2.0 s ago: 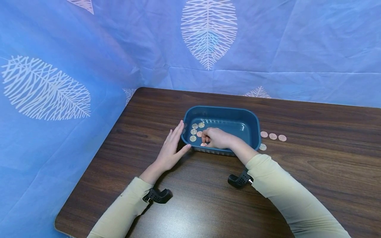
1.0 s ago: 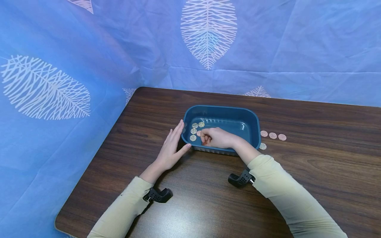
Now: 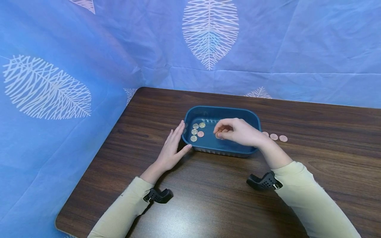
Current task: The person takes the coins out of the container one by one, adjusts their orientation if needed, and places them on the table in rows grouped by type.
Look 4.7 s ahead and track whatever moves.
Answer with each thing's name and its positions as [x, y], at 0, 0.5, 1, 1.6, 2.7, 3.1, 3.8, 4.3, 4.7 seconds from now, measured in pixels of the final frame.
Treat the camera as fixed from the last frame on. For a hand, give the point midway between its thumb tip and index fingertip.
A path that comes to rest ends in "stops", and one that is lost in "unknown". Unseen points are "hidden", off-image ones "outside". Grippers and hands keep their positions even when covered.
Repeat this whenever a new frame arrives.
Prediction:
copper coin: [219, 136] [255, 126] [288, 133] [294, 140] stops
right hand: [221, 135] [257, 124] [291, 130] [296, 136] [295, 137] [297, 127] [251, 116] [214, 123] [203, 133]

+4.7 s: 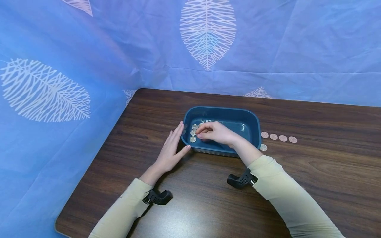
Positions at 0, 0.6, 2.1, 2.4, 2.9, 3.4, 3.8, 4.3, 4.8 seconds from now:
copper coin: [199, 135] [199, 135] [203, 139] [204, 141] [203, 143] [205, 144] [206, 143] [213, 134] [252, 127]
right hand: [201, 134] [203, 145] [205, 138] [207, 140] [207, 143] [209, 144] [208, 144] [214, 132] [256, 124]

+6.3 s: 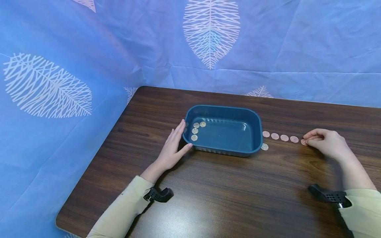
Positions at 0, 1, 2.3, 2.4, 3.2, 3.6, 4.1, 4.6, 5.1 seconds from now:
gold coin: [203, 124] [203, 124] [203, 124] [203, 125] [206, 132] [207, 133] [207, 131] [210, 126] [232, 124]
right hand: [308, 138] [268, 110] [205, 125] [205, 126] [209, 133] [211, 135] [208, 135] [211, 127] [233, 123]

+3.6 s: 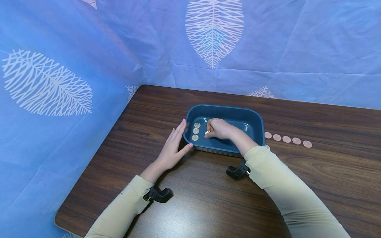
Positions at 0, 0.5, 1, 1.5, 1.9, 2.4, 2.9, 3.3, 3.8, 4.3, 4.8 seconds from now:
gold coin: [208, 134] [208, 132] [212, 127] [234, 125] [261, 130] [279, 143] [277, 149] stops
right hand: [212, 135] [210, 135] [213, 127] [235, 123] [265, 127] [283, 140] [280, 147] [280, 149] [280, 148] [280, 148] [280, 133]

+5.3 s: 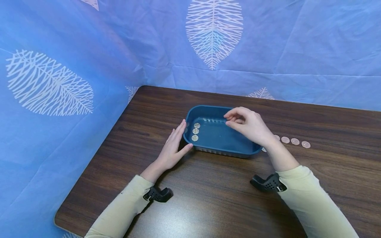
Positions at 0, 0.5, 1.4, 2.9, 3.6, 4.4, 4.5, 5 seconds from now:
gold coin: [195, 138] [195, 138] [198, 139] [201, 142] [204, 140] [249, 134] [257, 135] [285, 144]
right hand: [230, 120] [200, 128] [202, 140] [206, 143] [206, 141] [251, 133] [258, 133] [286, 141]

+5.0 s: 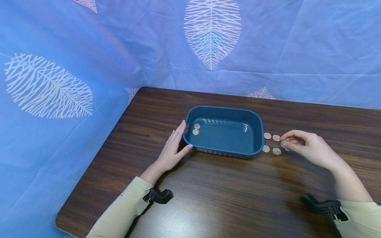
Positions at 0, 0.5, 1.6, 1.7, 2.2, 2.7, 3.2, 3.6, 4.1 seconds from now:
gold coin: [285, 144] [289, 152] stops
right hand: [286, 142] [290, 149] [289, 151] [289, 151] [289, 152] [273, 129] [216, 119] [203, 124] [202, 132]

